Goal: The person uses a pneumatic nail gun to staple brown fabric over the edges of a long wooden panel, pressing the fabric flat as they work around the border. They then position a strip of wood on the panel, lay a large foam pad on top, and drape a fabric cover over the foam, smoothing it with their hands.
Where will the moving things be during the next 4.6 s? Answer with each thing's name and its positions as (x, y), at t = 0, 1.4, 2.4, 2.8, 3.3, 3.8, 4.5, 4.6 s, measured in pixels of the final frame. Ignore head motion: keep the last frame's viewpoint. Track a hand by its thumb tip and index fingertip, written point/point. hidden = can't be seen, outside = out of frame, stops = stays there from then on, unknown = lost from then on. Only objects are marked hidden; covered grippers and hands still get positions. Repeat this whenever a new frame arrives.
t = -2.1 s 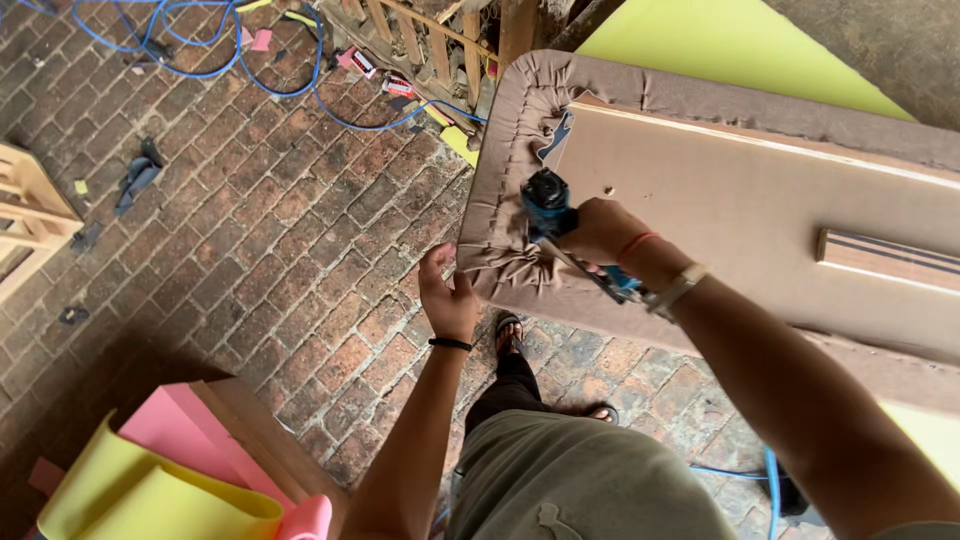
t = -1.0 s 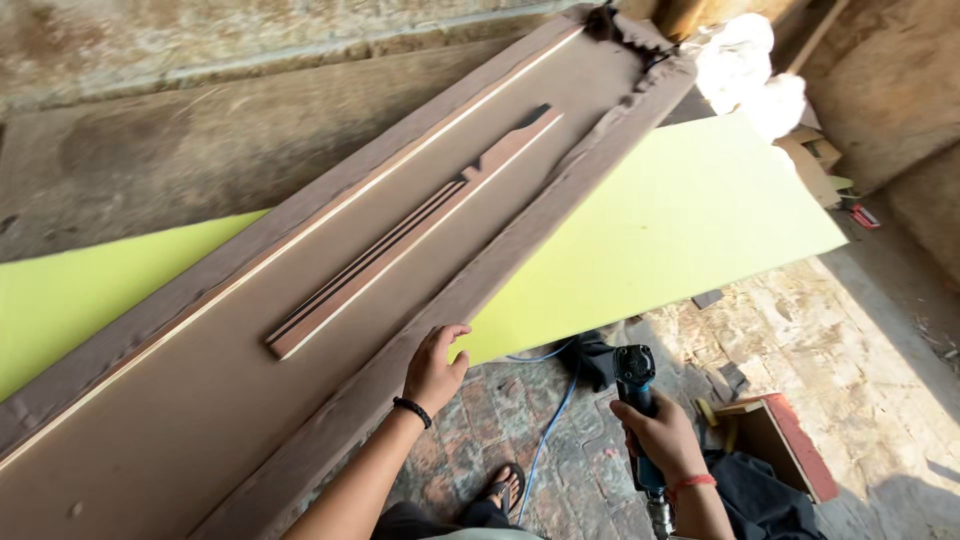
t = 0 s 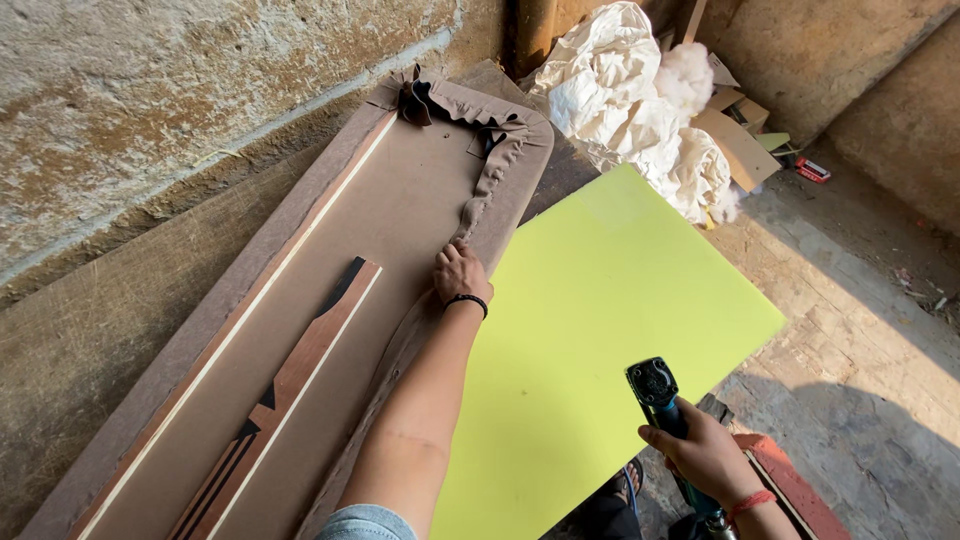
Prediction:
blue pneumatic staple gun: (663, 413) (795, 275) (750, 300) (732, 306) (724, 298) (697, 225) (605, 198) (608, 199)
long wooden panel edged with brown fabric: (300, 353) (442, 439) stops
left hand: (484, 281)/(453, 239) (691, 308)/(660, 274) (682, 298)/(671, 299) (654, 304)/(662, 289) (640, 300)/(648, 280) (589, 206)/(589, 206) (580, 233)/(580, 214) (566, 226)/(554, 201)
right hand: (640, 428)/(654, 426) (786, 297)/(795, 297) (761, 320)/(775, 325) (748, 324)/(763, 334) (738, 314)/(753, 322) (708, 249)/(702, 240) (616, 215)/(619, 214) (619, 216)/(625, 218)

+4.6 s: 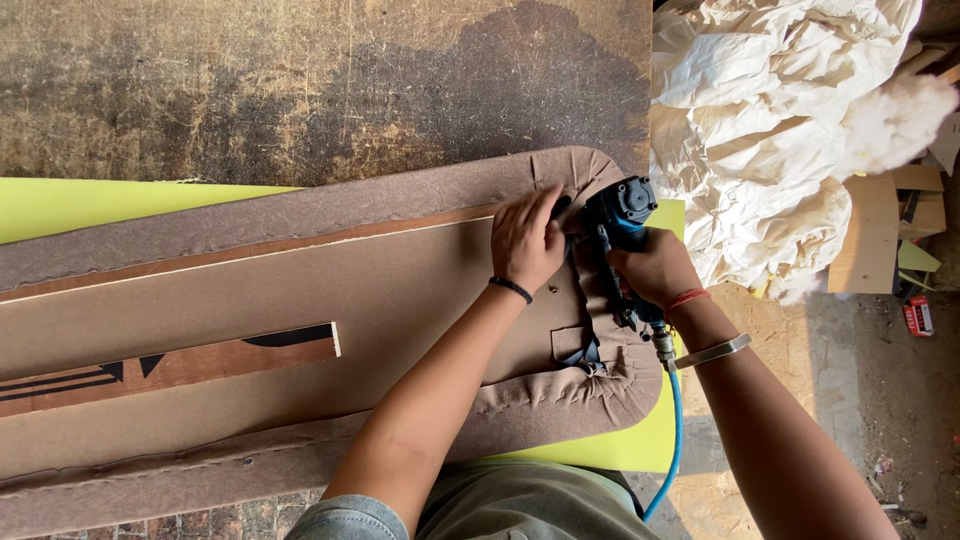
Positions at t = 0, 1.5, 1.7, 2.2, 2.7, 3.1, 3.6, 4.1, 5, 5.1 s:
blue pneumatic staple gun: (621, 229) (626, 257) (645, 284) (659, 360) (695, 389) (686, 410) (705, 435) (741, 436) (703, 391) (694, 387)
short piece of staples: hidden hidden hidden (552, 298) hidden hidden hidden hidden (685, 386) (679, 378)
left hand: (556, 226)/(564, 189) (533, 242)/(539, 224) (531, 241)/(538, 227) (528, 240)/(537, 222) (595, 298)/(590, 271) (579, 275)/(583, 277) (585, 290)/(591, 291) (569, 276)/(567, 272) (681, 383)/(675, 373) (680, 378)/(668, 369)
right hand: (615, 258)/(620, 265) (622, 282)/(632, 298) (630, 303)/(636, 315) (639, 374)/(644, 384) (687, 393)/(677, 383) (670, 416)/(653, 386) (689, 447)/(677, 410) (743, 464)/(705, 403) (716, 418)/(684, 375) (708, 416)/(675, 372)

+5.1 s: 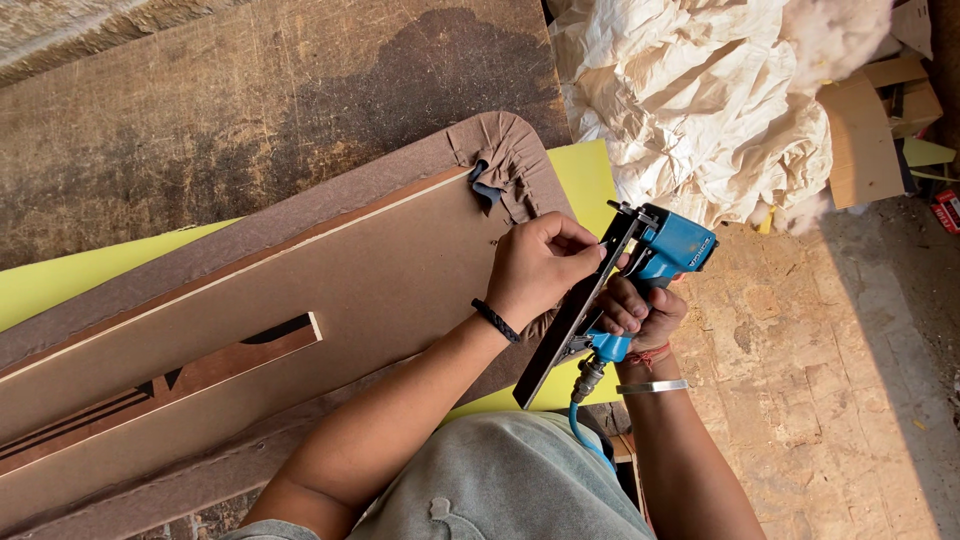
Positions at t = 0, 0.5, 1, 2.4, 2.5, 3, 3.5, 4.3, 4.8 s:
blue pneumatic staple gun: (642, 270) (610, 253) (572, 220) (593, 294) (592, 286) (581, 256) (557, 212) (529, 197) (517, 152)
short piece of staples: (602, 249) (565, 235) hidden hidden hidden hidden hidden hidden hidden
left hand: (602, 249)/(594, 246) (561, 236)/(554, 239) (510, 234)/(507, 209) (488, 274)/(490, 272) (489, 275)/(492, 272) (491, 277)/(492, 273) (489, 276)/(491, 271) (485, 269)/(485, 264) (468, 262)/(468, 249)
right hand: (661, 294)/(621, 262) (628, 271)/(587, 242) (588, 238)/(545, 214) (584, 320)/(590, 327) (585, 316)/(591, 325) (568, 278)/(571, 278) (545, 242)/(550, 249) (524, 224)/(534, 234) (510, 180)/(520, 188)

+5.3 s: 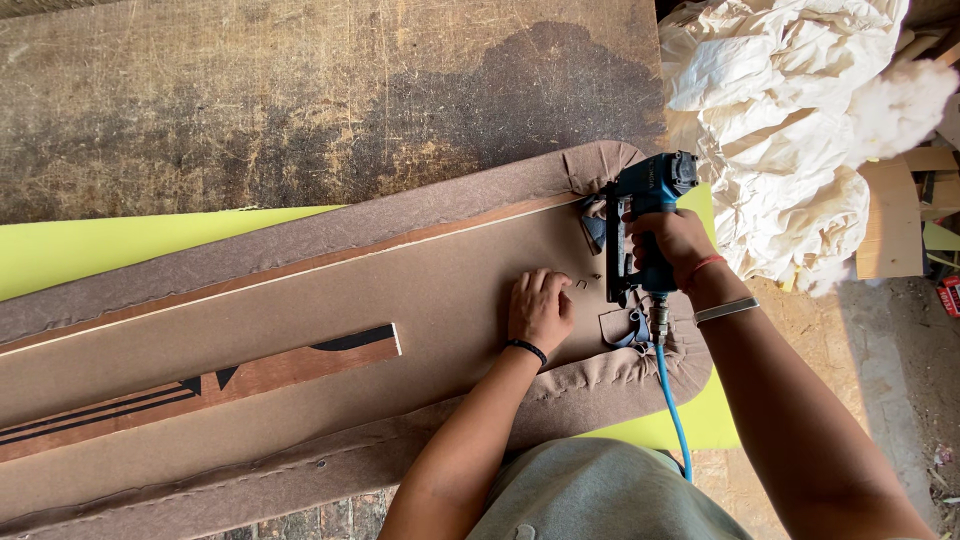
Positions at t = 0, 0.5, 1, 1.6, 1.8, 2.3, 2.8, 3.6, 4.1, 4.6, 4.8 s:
blue pneumatic staple gun: (645, 210) (635, 264) (600, 284) (586, 274) (587, 272) (693, 366) (707, 446) (612, 355) (531, 349) (508, 352) (557, 352)
left hand: (561, 295)/(564, 283) (606, 167)/(598, 138) (595, 224)/(616, 171) (573, 232)/(608, 174) (580, 226)/(600, 163) (577, 262)/(583, 238) (611, 379)/(638, 351) (512, 408)/(503, 370) (441, 394)/(417, 367) (392, 414)/(378, 388) (403, 424)/(389, 394)
right hand: (633, 225)/(630, 226) (642, 258)/(615, 248) (619, 280)/(595, 257) (596, 261)/(583, 250) (595, 263)/(584, 249) (678, 372)/(666, 364) (678, 450)/(684, 439) (602, 377)/(613, 386) (525, 371)/(539, 375) (497, 367)/(510, 370) (539, 359)/(550, 372)

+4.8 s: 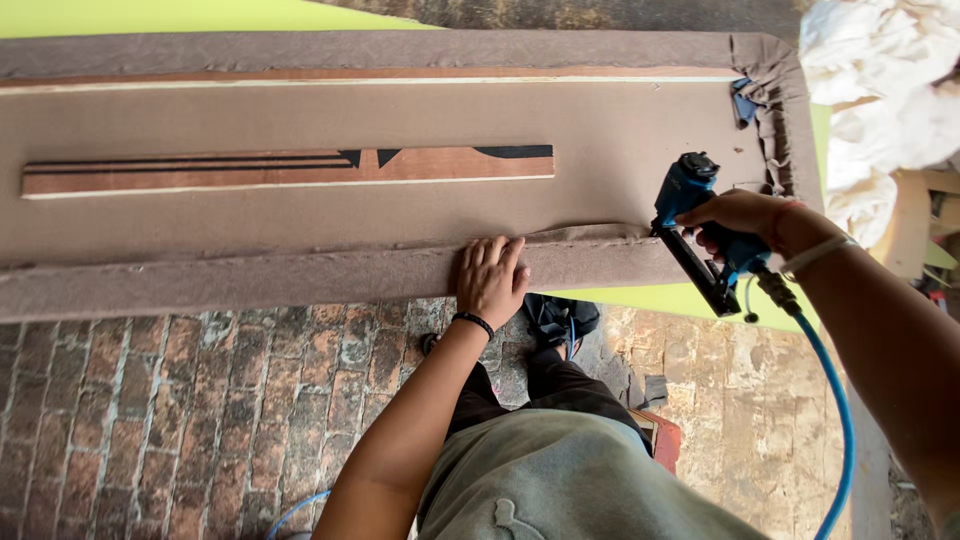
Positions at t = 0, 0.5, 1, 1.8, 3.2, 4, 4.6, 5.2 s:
blue pneumatic staple gun: (698, 218) (616, 214) (536, 206) (750, 221) (783, 210) (821, 232) (610, 137) (160, 246)
left hand: (527, 270)/(519, 239) (531, 277)/(524, 241) (462, 264)/(455, 242) (593, 279)/(594, 249) (652, 265)/(659, 253) (648, 266)/(659, 258) (564, 190)/(540, 142) (156, 311)/(81, 276)
right hand: (677, 223)/(681, 240) (598, 215)/(605, 232) (512, 213)/(524, 229) (736, 212)/(738, 224) (765, 206)/(772, 217) (805, 238)/(806, 249) (603, 152)/(575, 138) (152, 267)/(135, 262)

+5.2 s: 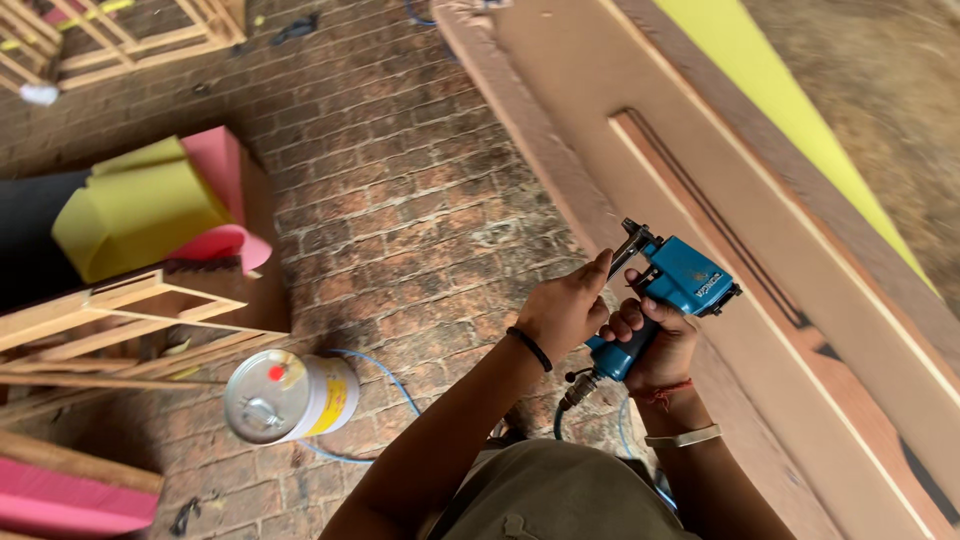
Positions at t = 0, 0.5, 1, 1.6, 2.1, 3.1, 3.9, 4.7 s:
blue pneumatic staple gun: (663, 295) (535, 148) (459, 6) outside outside outside outside outside
left hand: (598, 305)/(605, 251) (470, 176)/(469, 153) (400, 63)/(396, 64) outside outside outside outside outside
right hand: (647, 301)/(631, 277) (531, 151)/(516, 142) (460, 5)/(446, 6) outside outside outside outside outside

